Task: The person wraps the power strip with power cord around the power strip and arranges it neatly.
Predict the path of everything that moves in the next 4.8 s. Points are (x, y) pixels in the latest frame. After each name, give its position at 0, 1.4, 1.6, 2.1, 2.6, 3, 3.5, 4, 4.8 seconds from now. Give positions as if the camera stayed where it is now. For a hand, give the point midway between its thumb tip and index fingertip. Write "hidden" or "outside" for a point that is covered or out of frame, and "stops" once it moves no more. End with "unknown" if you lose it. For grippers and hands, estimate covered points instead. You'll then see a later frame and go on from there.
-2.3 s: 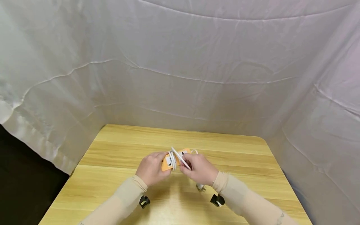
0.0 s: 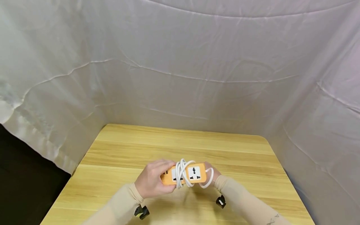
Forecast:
orange power strip with white cord: (184, 174) (188, 187) (187, 185) (186, 180) (184, 180) (182, 178) (180, 177) stops
left hand: (179, 174) (184, 185) (182, 185) (181, 183) (179, 183) (178, 181) (175, 181) stops
right hand: (195, 175) (189, 158) (190, 162) (191, 168) (188, 177) (188, 181) (186, 181) (185, 180) (182, 179)

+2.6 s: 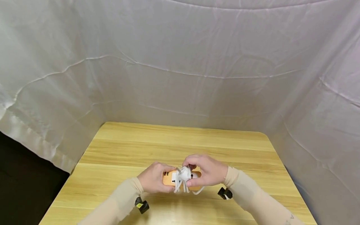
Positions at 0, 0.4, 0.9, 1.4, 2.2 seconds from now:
orange power strip with white cord: (182, 179) (181, 176) (179, 175) stops

